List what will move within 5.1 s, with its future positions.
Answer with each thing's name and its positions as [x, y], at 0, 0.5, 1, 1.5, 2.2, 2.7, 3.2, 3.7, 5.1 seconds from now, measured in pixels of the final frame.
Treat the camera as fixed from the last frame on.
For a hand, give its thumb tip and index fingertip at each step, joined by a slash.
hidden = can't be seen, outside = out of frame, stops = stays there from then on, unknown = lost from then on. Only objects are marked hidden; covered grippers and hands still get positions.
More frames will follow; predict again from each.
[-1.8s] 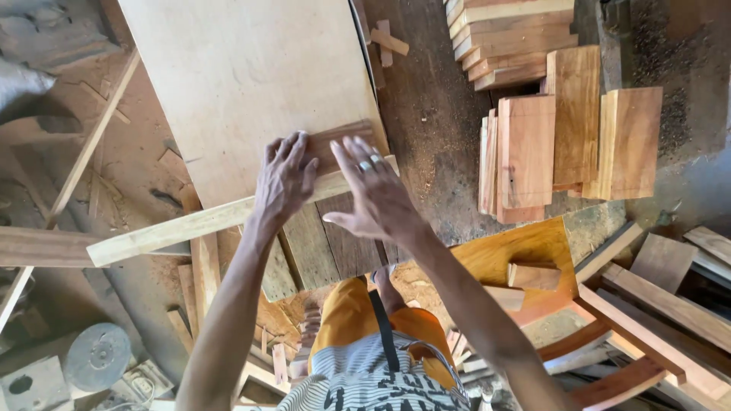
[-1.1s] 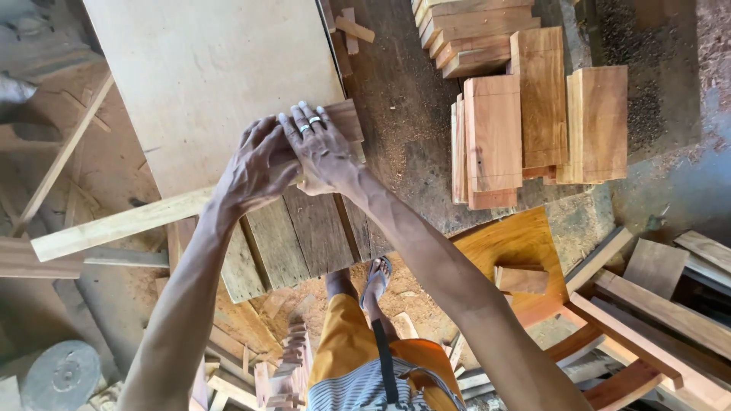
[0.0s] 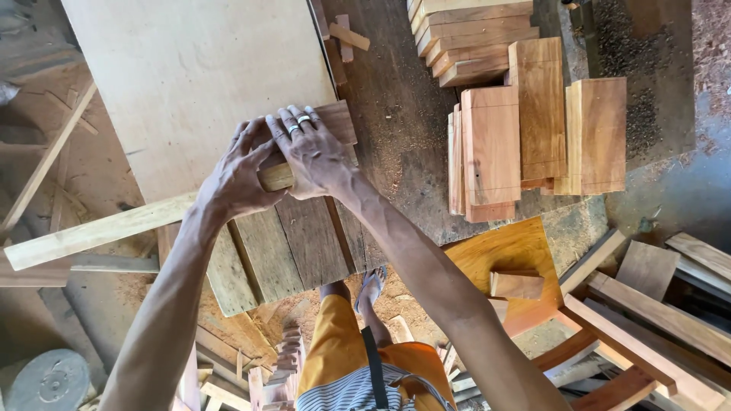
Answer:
plywood saw sled with wooden fence: [209, 80] [210, 83] [206, 80] [205, 72] [198, 62] [199, 62] [194, 60] [200, 63] [193, 50]
right hand: [290, 188]/[276, 114] [294, 191]/[275, 115] [296, 191]/[276, 116] [293, 192]/[275, 112] [292, 188]/[273, 109] [366, 150]/[370, 140] [342, 156]/[357, 138] [345, 157]/[353, 139] [301, 187]/[286, 109]

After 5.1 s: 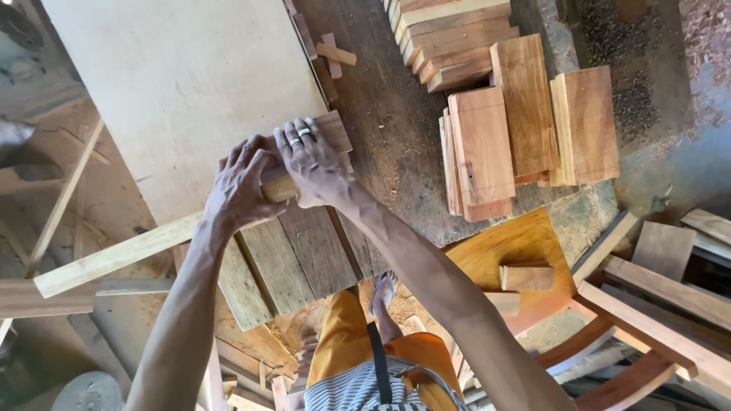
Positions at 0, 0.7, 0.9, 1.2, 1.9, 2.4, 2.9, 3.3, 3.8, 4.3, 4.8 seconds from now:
dark brown wooden block: [300, 144] [293, 131] [290, 127] [286, 118] [267, 91] [292, 146] [287, 152] [293, 160] [292, 163] [235, 145] [224, 159]
plywood saw sled with wooden fence: [192, 86] [168, 58] [165, 50] [163, 34] outside outside [119, 32] [157, 66] [151, 48] [166, 47] [166, 47]
left hand: [284, 207]/[274, 161] [275, 193]/[267, 146] [274, 187]/[264, 141] [271, 179]/[261, 132] [260, 155]/[247, 100] [288, 201]/[272, 146] [293, 211]/[277, 150] [291, 210]/[273, 152] [289, 212]/[270, 147] [221, 164]/[216, 161] [227, 176]/[210, 187]
right hand: [304, 202]/[283, 130] [300, 186]/[276, 112] [300, 178]/[274, 106] [296, 170]/[270, 97] [281, 143]/[248, 72] [301, 191]/[274, 122] [301, 204]/[273, 134] [303, 209]/[283, 134] [302, 199]/[279, 134] [299, 197]/[252, 173] [287, 214]/[283, 182]

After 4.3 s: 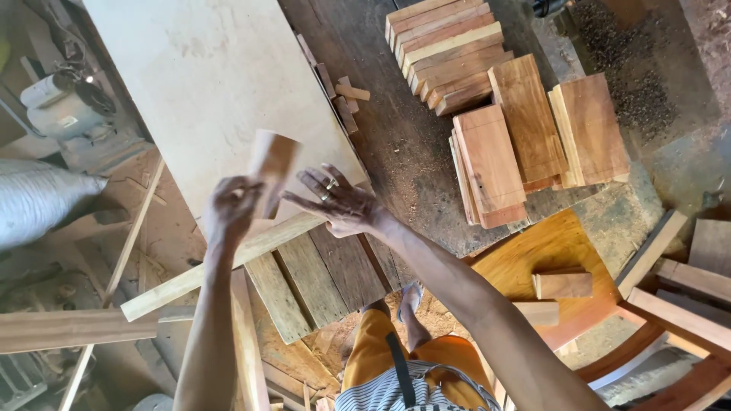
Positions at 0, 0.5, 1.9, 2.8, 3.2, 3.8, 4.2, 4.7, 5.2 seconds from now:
dark brown wooden block: [272, 174] [263, 187] [290, 191] [320, 178] [324, 176] [324, 175] [324, 173] [319, 167] [314, 160]
plywood saw sled with wooden fence: [217, 103] [217, 103] [217, 103] [234, 136] [237, 137] [235, 136] [234, 133] [228, 129] [224, 123]
left hand: [262, 191]/[257, 188] [267, 201]/[253, 211] [286, 206]/[276, 174] [303, 195]/[294, 169] [302, 194]/[296, 168] [302, 193]/[296, 167] [295, 181]/[287, 160] [291, 169]/[285, 150] [288, 161]/[281, 142]
right hand: [328, 215]/[287, 195] [319, 229]/[314, 202] [305, 233]/[309, 195] [305, 232]/[302, 165] [307, 231]/[306, 165] [308, 233]/[306, 165] [303, 227]/[304, 168] [298, 224]/[302, 159] [294, 217]/[300, 152]

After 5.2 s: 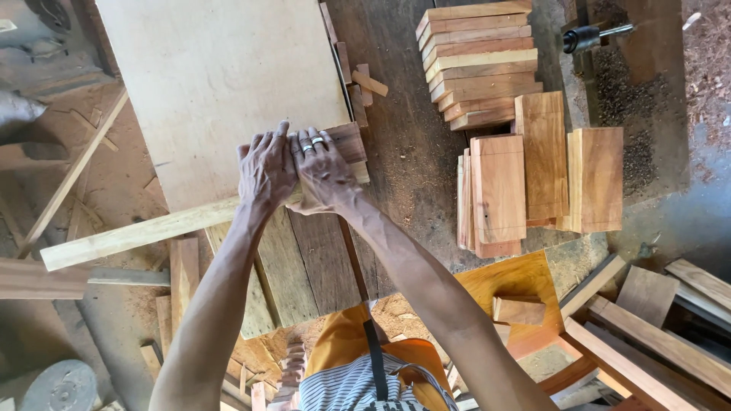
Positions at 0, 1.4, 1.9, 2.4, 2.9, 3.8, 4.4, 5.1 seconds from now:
dark brown wooden block: [316, 150] [304, 121] [304, 105] [331, 189] [326, 196] [471, 341] [494, 335] [494, 335]
reddish wooden block: [499, 190] [499, 190] [499, 190] [499, 190] [499, 190] [499, 190] [499, 190] [412, 214]
plywood saw sled with wooden fence: [228, 89] [226, 54] outside [212, 46] [243, 99] stops
left hand: [288, 145]/[284, 122] [280, 112]/[275, 90] [279, 107]/[272, 79] [305, 189]/[296, 160] [300, 199]/[299, 181] [436, 384]/[439, 364] [528, 234]/[477, 191] [389, 232]/[392, 199]
right hand: [282, 207]/[302, 137] [274, 177]/[292, 106] [293, 147]/[294, 100] [310, 203]/[314, 168] [354, 328]/[361, 299] [465, 329]/[462, 349] [437, 343]/[455, 349] [432, 315]/[432, 312]

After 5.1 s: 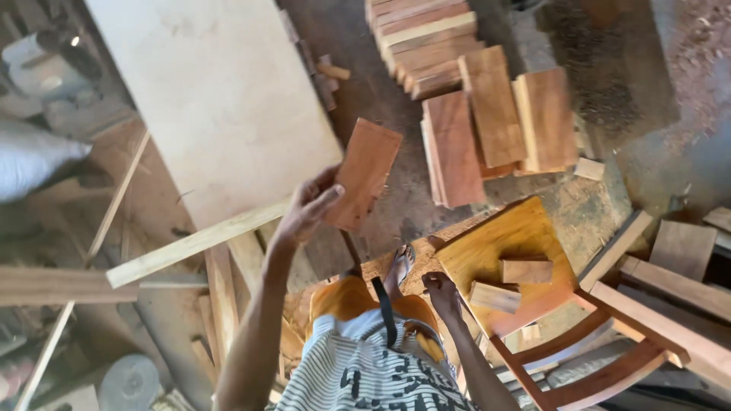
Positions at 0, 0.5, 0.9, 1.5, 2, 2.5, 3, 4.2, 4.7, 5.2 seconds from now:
reddish wooden block: [364, 175] [296, 147] [302, 166] [300, 168] [301, 163] [306, 163] [302, 152] [294, 137] [293, 135] [300, 149]
plywood saw sled with wooden fence: [211, 97] [211, 97] [211, 97] [222, 122] [223, 121] [224, 121] [218, 112] [202, 83] stops
left hand: [338, 189]/[344, 163] [278, 138]/[282, 130] [294, 174]/[298, 149] [271, 182]/[268, 163] [268, 179]/[269, 162] [270, 181]/[271, 161] [267, 168]/[268, 153] [258, 150]/[260, 135] [258, 147]/[259, 133] [261, 169]/[257, 141]
right hand: [424, 278]/[427, 277] [407, 283]/[408, 281] [356, 253]/[359, 254] [302, 213]/[276, 154] [298, 209]/[276, 154] [299, 210]/[279, 154] [299, 198]/[275, 144] [292, 181]/[268, 126] [291, 180]/[266, 124] [297, 190]/[271, 135]

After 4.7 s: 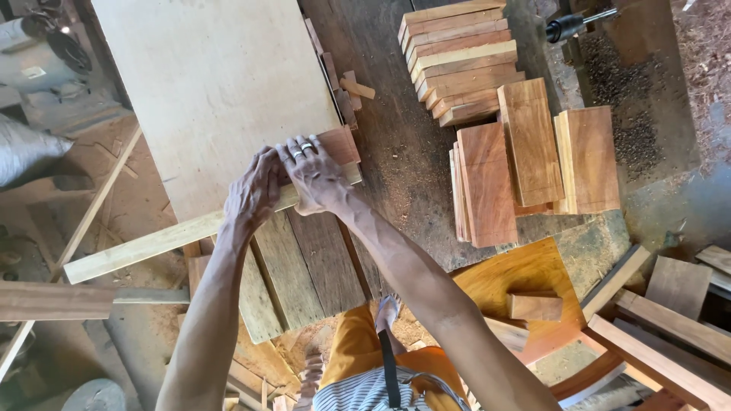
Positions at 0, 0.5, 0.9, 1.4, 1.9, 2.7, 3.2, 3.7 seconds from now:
reddish wooden block: [312, 154] [318, 168] [319, 168] [321, 171] [319, 171] [292, 182] [318, 161] [309, 165]
left hand: [274, 166]/[276, 150] [273, 188]/[272, 158] [232, 146]/[232, 142] [267, 167]/[257, 151] [288, 195]/[275, 163] [362, 375]/[354, 360] outside/[377, 407] [330, 410]/[325, 401]
right hand: [305, 203]/[284, 140] [312, 214]/[288, 153] [313, 211]/[289, 154] [307, 226]/[291, 158] [305, 218]/[290, 157] [296, 226]/[282, 200] [326, 197]/[301, 146] [319, 208]/[291, 152]

